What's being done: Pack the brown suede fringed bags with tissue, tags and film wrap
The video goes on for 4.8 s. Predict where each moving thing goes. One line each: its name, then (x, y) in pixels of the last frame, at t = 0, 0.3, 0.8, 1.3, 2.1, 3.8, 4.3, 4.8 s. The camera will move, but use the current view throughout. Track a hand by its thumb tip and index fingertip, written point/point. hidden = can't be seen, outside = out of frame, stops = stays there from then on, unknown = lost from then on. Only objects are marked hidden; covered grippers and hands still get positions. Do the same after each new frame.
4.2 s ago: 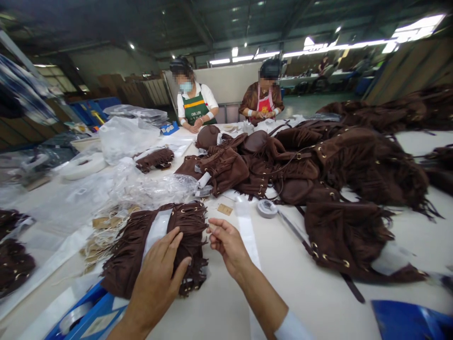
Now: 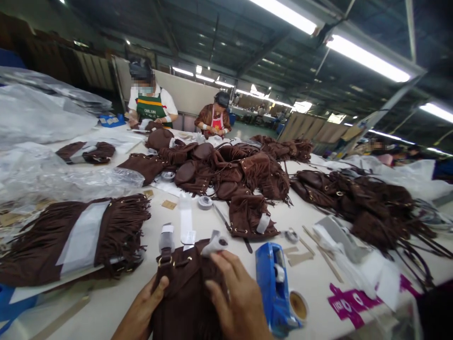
brown suede fringed bag: (188, 297) (181, 294) (190, 302) (197, 307) (175, 334) outside outside outside
left hand: (168, 276)/(176, 264) (167, 278)/(174, 265) (173, 288)/(179, 272) (176, 295)/(184, 275) (128, 330)/(123, 283) outside outside (185, 326)/(182, 335)
right hand: (216, 282)/(213, 253) (195, 276)/(188, 260) (214, 281)/(208, 270) (222, 294)/(214, 279) (221, 313)/(209, 317) outside outside/(190, 331) (193, 332)/(192, 330)

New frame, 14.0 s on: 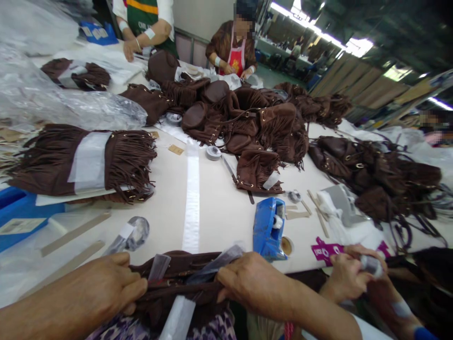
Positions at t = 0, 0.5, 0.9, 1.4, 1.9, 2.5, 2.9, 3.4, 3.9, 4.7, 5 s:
brown suede fringed bag: (183, 293) (195, 244) (204, 228) hidden hidden hidden hidden hidden hidden hidden (195, 234)
kraft paper hang tag with string: hidden hidden hidden hidden hidden (34, 129) (21, 125) outside outside (87, 144) (151, 181)
left hand: (138, 288)/(131, 302) (175, 229)/(174, 231) (176, 226)/(179, 226) unknown
right hand: (218, 297)/(227, 292) (222, 234)/(219, 230) (176, 201)/(161, 196) (197, 160)/(197, 165) (98, 95)/(108, 108) (40, 126)/(34, 120) (22, 114)/(25, 115) outside outside outside (155, 167)/(149, 171)

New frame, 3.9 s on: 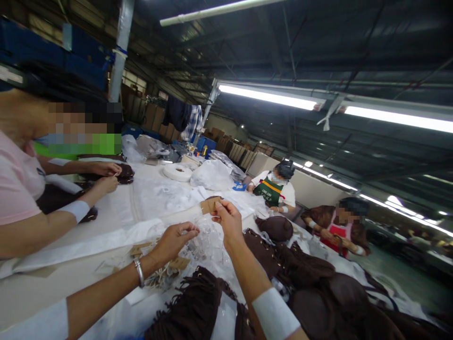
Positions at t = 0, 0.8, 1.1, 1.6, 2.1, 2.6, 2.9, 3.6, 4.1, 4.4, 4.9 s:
kraft paper hang tag with string: (210, 205) outside hidden hidden hidden outside outside outside outside outside outside
left hand: (198, 232)/(200, 236) outside outside unknown

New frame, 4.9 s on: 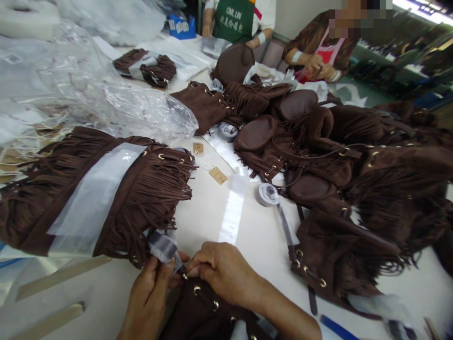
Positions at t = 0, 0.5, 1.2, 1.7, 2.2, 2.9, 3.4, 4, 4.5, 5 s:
brown suede fringed bag: (212, 314) (204, 313) (197, 317) (200, 312) (203, 308) (202, 298) (204, 301) (207, 306) (203, 304) (203, 304)
kraft paper hang tag with string: (195, 269) (192, 268) (187, 273) (193, 268) (193, 265) hidden hidden (204, 285) (184, 267) (182, 266)
right hand: (199, 270)/(188, 277) (195, 269)/(191, 271) (197, 275)/(192, 277) (203, 269)/(190, 269) (194, 265)/(189, 267) unknown

